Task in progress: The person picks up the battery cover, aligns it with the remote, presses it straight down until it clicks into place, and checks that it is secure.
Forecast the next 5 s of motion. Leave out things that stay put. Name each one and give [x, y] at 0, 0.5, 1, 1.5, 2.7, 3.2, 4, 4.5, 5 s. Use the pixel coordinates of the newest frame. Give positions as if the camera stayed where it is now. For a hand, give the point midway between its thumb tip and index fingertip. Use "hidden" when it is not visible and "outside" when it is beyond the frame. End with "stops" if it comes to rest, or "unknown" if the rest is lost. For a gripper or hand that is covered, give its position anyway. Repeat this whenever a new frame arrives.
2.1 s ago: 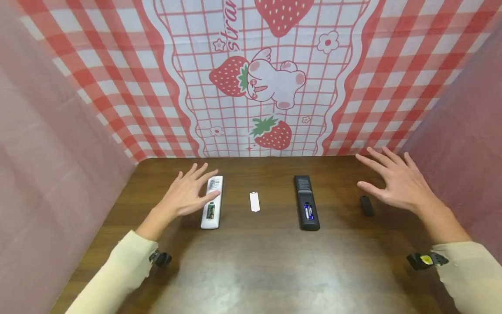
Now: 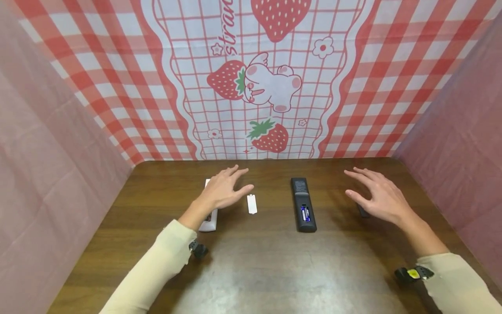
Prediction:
left hand: [255, 177] [265, 177] [273, 178] [281, 177] [297, 175] [300, 175] [303, 176] stops
right hand: [349, 183] [347, 186] [347, 187] [346, 187] [352, 184] [354, 183] [358, 189] [360, 193] [360, 194]

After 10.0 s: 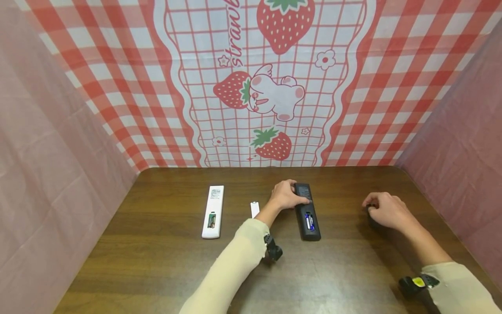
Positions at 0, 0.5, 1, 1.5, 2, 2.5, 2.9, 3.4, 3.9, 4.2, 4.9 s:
black remote control: [307, 212] [307, 210] [308, 210] [309, 210] [309, 208] [310, 206] [310, 205] [310, 203] [308, 201] [305, 201] [299, 200]
black battery cover: [370, 216] [370, 216] [368, 216] [366, 216] [365, 215] [365, 215] [365, 213] [365, 208] [360, 206] [356, 206] [345, 205]
left hand: [306, 191] [307, 189] [307, 190] [310, 188] [310, 185] [312, 183] [312, 182] [313, 180] [309, 179] [307, 178] [299, 177]
right hand: [371, 208] [370, 207] [370, 206] [369, 205] [369, 206] [369, 206] [368, 204] [369, 199] [363, 196] [359, 196] [348, 195]

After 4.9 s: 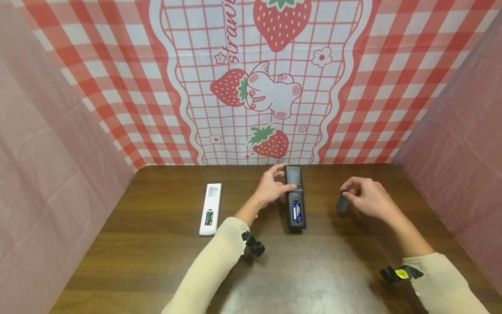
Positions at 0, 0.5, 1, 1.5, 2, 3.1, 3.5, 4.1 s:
black remote control: [296, 197] [288, 196] [285, 195] [279, 193] [277, 192] stops
black battery cover: [342, 202] [337, 202] [332, 201] [329, 199] [326, 200] [318, 197] [315, 197] [308, 199]
left hand: [296, 175] [289, 173] [285, 173] [279, 171] [277, 171] stops
right hand: [344, 193] [340, 192] [335, 191] [333, 191] [330, 190] [323, 187] [321, 187] [313, 189]

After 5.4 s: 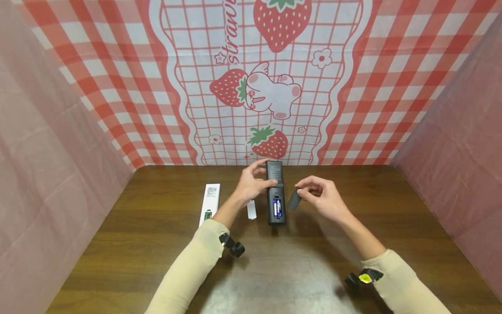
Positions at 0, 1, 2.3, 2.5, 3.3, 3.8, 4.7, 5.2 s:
black battery cover: [294, 200] [287, 203] [281, 207] stops
right hand: [301, 189] [295, 193] [286, 196] [285, 197] [283, 196] [282, 195] [287, 194] [288, 190]

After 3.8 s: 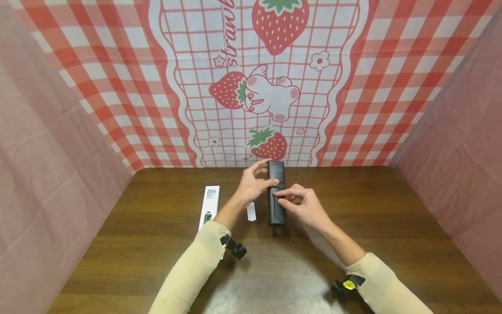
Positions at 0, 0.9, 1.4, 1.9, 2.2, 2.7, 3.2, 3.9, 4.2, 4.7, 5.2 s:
right hand: [282, 197] [287, 196] [288, 191] [289, 185] [289, 185] [286, 185] stops

